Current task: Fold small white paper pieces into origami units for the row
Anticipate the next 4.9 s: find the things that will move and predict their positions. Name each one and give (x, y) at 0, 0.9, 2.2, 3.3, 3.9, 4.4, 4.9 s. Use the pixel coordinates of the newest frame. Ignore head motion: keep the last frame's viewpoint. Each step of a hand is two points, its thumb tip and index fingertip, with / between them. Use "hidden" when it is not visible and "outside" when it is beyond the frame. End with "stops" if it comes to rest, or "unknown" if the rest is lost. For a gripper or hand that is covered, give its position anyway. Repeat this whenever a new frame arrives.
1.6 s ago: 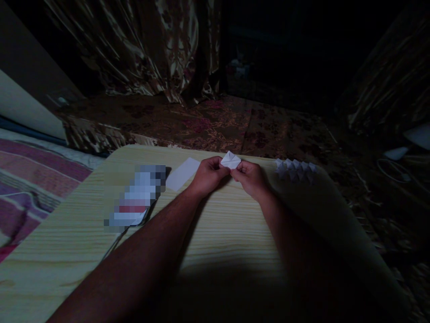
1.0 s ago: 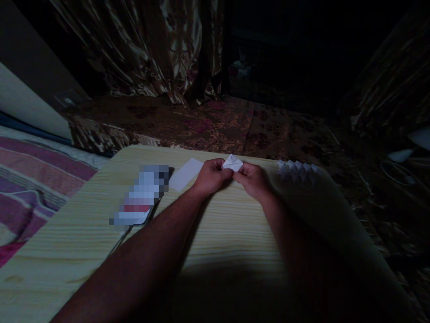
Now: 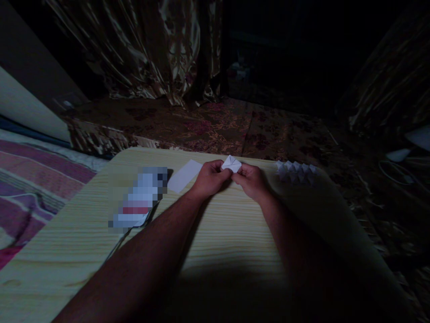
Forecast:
left hand: (231, 172)/(227, 175) (230, 171)/(229, 171) (232, 170)/(232, 169) (233, 170)/(230, 170) (231, 171)/(226, 174) (227, 162)/(225, 168) (230, 165)/(226, 172)

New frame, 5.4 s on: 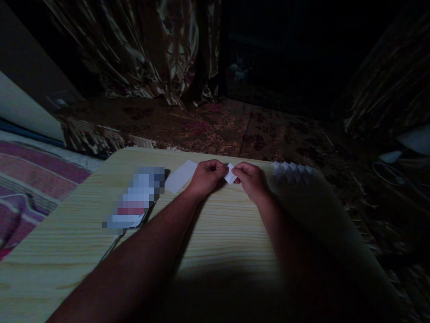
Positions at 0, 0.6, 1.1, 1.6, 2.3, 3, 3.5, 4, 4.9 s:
left hand: (229, 168)/(224, 174) (230, 171)/(227, 175) (231, 172)/(229, 163) (228, 170)/(224, 162) (228, 171)/(226, 162) (229, 169)/(228, 171) (229, 170)/(226, 174) stops

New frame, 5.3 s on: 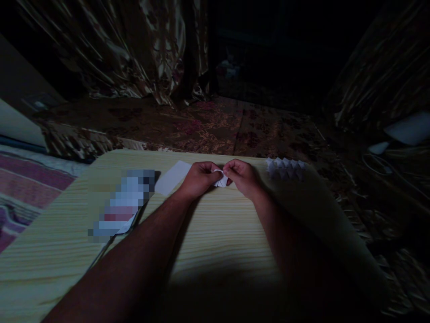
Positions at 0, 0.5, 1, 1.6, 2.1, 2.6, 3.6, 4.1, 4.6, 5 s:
small folded white origami paper: (222, 178) (223, 178) (216, 167) stops
left hand: (223, 174)/(220, 176) (224, 174)/(221, 176) (224, 171)/(219, 169) (223, 171)/(218, 166) (223, 171)/(217, 166) stops

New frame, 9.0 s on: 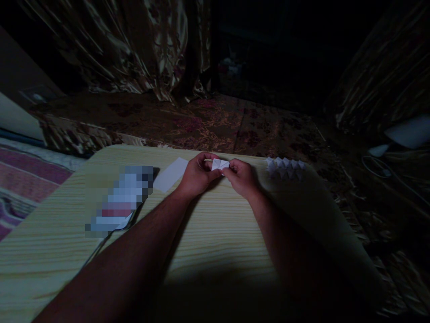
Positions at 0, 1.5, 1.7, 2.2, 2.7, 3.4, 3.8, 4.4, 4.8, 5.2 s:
left hand: (225, 172)/(219, 160) (221, 170)/(216, 160) (220, 169)/(216, 160) (223, 169)/(222, 165) (222, 169)/(220, 167) (222, 169)/(219, 168) (221, 167)/(218, 169) (221, 169)/(221, 168) stops

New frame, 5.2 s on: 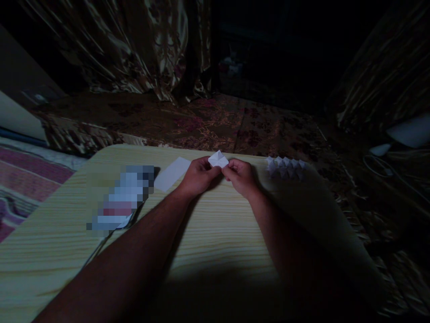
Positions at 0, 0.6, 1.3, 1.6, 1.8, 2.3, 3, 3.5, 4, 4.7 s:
left hand: (223, 168)/(223, 167) (225, 170)/(224, 168) (224, 170)/(224, 169) (220, 166)/(219, 167) (220, 167)/(219, 162) (224, 172)/(220, 159) (219, 163)/(213, 159) (224, 167)/(219, 164) (223, 168)/(219, 172) (221, 169)/(219, 172)

